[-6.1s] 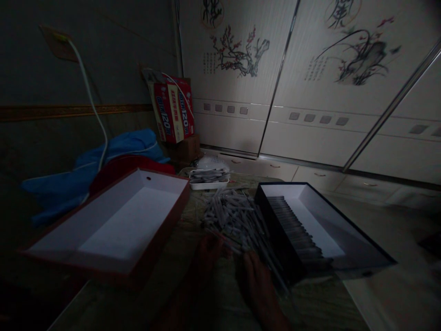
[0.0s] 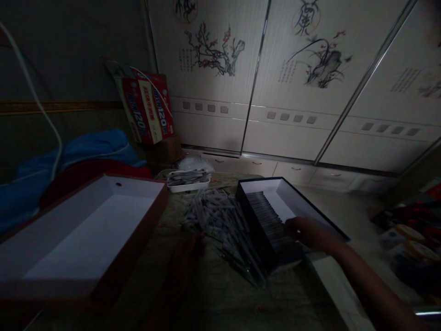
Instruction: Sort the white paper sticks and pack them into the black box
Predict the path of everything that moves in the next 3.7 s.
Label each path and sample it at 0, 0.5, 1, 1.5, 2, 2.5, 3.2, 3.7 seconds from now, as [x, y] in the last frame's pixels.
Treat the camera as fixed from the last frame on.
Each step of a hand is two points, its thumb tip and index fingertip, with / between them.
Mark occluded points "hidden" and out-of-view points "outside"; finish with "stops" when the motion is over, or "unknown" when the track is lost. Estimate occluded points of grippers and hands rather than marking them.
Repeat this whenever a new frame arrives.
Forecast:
white stick: hidden hidden [219, 233] [217, 237] [219, 245] [214, 246] [221, 245] [214, 246]
left hand: [197, 236]/[202, 237] [186, 236]/[192, 241] [195, 237]/[198, 241] [199, 245]/[199, 232] [207, 246]/[208, 242] [198, 239]/[201, 237] [195, 238]/[194, 240] [196, 238]/[193, 241]
right hand: [291, 232]/[289, 236] [237, 277]/[231, 280] [229, 231]/[225, 228] [225, 240]/[223, 238] [230, 258]/[228, 253] [235, 265]/[233, 265] [239, 246]/[240, 249] [234, 254]/[235, 255]

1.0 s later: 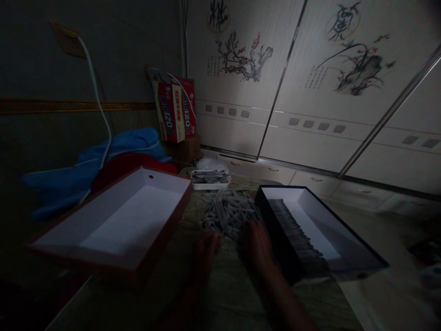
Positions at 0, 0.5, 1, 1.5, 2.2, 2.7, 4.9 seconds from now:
white stick: [240, 234] [239, 237] [242, 245] [236, 246] [245, 245] [239, 245] hidden
left hand: [219, 233]/[221, 239] [222, 242]/[222, 229] [229, 244]/[230, 241] [222, 236]/[224, 234] [220, 235]/[217, 237] [220, 235]/[217, 237] unknown
right hand: [250, 234]/[245, 230] [248, 242]/[245, 239] [253, 259]/[251, 255] [256, 268]/[252, 267] [265, 248]/[266, 252] [260, 256]/[261, 257] [228, 230]/[224, 233]

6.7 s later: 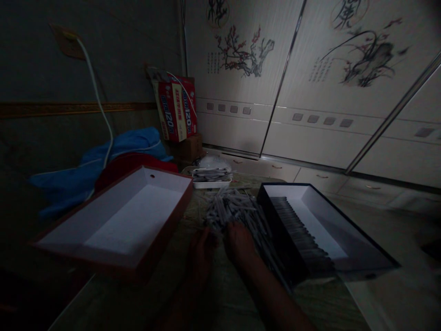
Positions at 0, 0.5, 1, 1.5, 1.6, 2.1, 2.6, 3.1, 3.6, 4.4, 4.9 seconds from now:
white stick: hidden [230, 224] [234, 217] [239, 244] [240, 244] [239, 245] [237, 246] [238, 246] stops
right hand: [234, 234]/[228, 232] [236, 227]/[231, 224] [238, 222]/[235, 222] [252, 250]/[251, 248] [250, 252]/[250, 248] [247, 253]/[246, 248] [250, 254]/[247, 252] [250, 254]/[247, 254] [251, 255]/[247, 255] [251, 256]/[247, 255] [254, 254]/[248, 266]

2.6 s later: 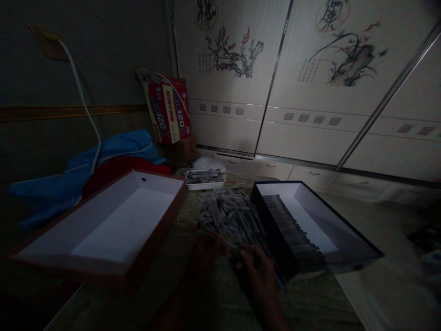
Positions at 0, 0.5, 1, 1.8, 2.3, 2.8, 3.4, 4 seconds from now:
right hand: [242, 253]/[240, 251] [242, 253]/[240, 254] [243, 254]/[240, 254] [243, 255]/[240, 254] [246, 253]/[241, 265] [243, 256]/[240, 258] stops

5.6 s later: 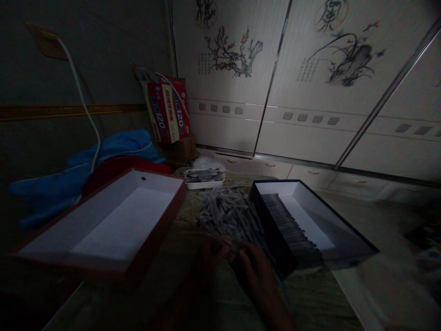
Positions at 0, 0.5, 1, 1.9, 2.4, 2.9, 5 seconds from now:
white stick: [233, 243] [253, 243] [248, 241] hidden hidden hidden hidden
left hand: [230, 247]/[230, 247] [237, 254]/[243, 253] [227, 239]/[232, 235] [208, 236]/[209, 232] [212, 238]/[214, 235] [216, 237]/[219, 237] [214, 231]/[215, 232]
right hand: [242, 253]/[237, 246] [262, 244]/[258, 238] [254, 249]/[251, 242] [240, 263]/[234, 256] [236, 263]/[230, 258] [230, 267]/[228, 272] unknown

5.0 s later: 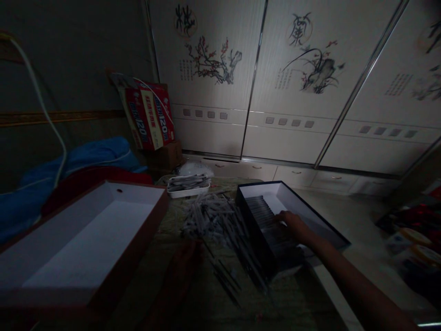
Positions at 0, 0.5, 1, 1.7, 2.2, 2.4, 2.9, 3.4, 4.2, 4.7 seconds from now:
white stick: hidden hidden hidden [198, 222] [209, 240] [208, 241] [198, 248] [205, 252] [252, 262] [251, 273]
left hand: [197, 242]/[199, 243] [202, 251]/[205, 254] [215, 270]/[222, 267] [173, 246]/[177, 239] [178, 246]/[182, 241] [182, 247]/[186, 242] [189, 245]/[194, 246] [181, 244]/[182, 242] [201, 255]/[201, 255] [207, 263]/[205, 257]

